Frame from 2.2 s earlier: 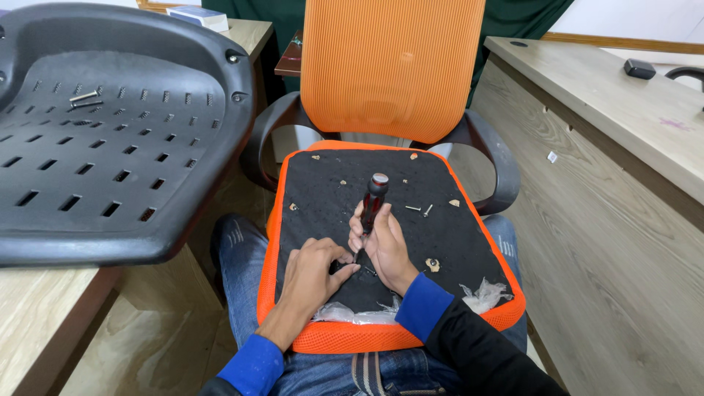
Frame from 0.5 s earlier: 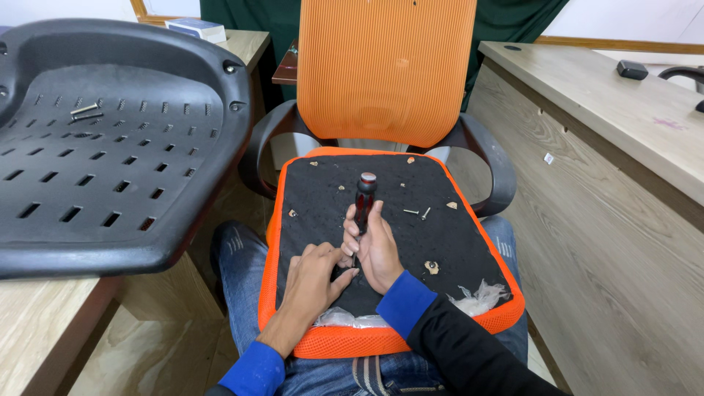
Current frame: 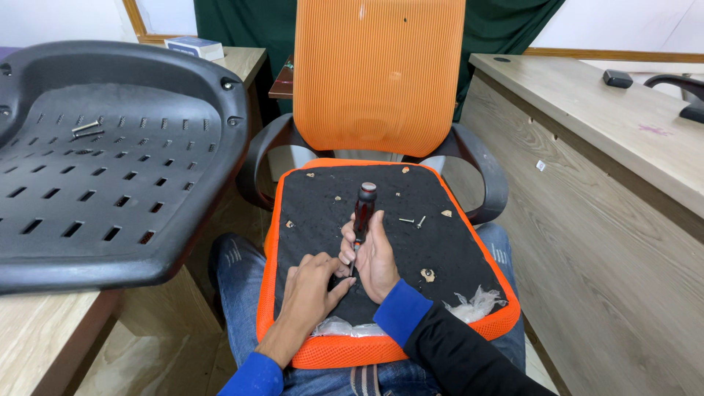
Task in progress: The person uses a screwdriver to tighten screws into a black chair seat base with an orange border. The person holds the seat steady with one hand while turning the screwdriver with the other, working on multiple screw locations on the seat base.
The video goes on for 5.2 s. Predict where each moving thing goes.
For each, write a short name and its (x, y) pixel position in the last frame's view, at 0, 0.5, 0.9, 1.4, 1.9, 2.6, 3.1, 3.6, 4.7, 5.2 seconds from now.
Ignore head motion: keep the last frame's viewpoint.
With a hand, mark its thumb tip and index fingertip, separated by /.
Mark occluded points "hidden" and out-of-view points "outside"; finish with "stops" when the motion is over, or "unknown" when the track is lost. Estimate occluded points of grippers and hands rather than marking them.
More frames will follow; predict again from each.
left hand: (351, 283)/(343, 273) (351, 284)/(343, 273) (352, 284)/(344, 275) (352, 284)/(343, 276) (351, 284)/(345, 275) (351, 284)/(343, 275) (352, 284)/(343, 274) (352, 284)/(343, 276) (358, 302)/(348, 262) (359, 304)/(348, 264)

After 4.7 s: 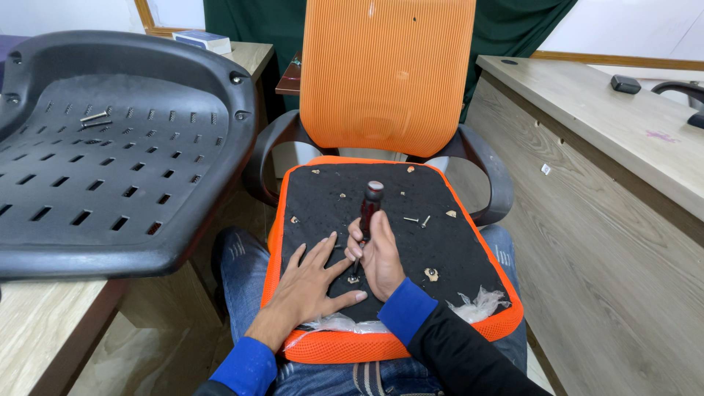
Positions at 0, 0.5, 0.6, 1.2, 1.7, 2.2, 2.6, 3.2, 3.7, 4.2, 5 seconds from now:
left hand: (361, 298)/(351, 259) (362, 300)/(352, 260) (363, 299)/(351, 260) (362, 299)/(352, 260) (362, 299)/(351, 260) (361, 300)/(350, 260) (362, 299)/(350, 260) (362, 299)/(350, 260) (362, 297)/(350, 260) (362, 294)/(353, 257) (353, 279)/(353, 255)

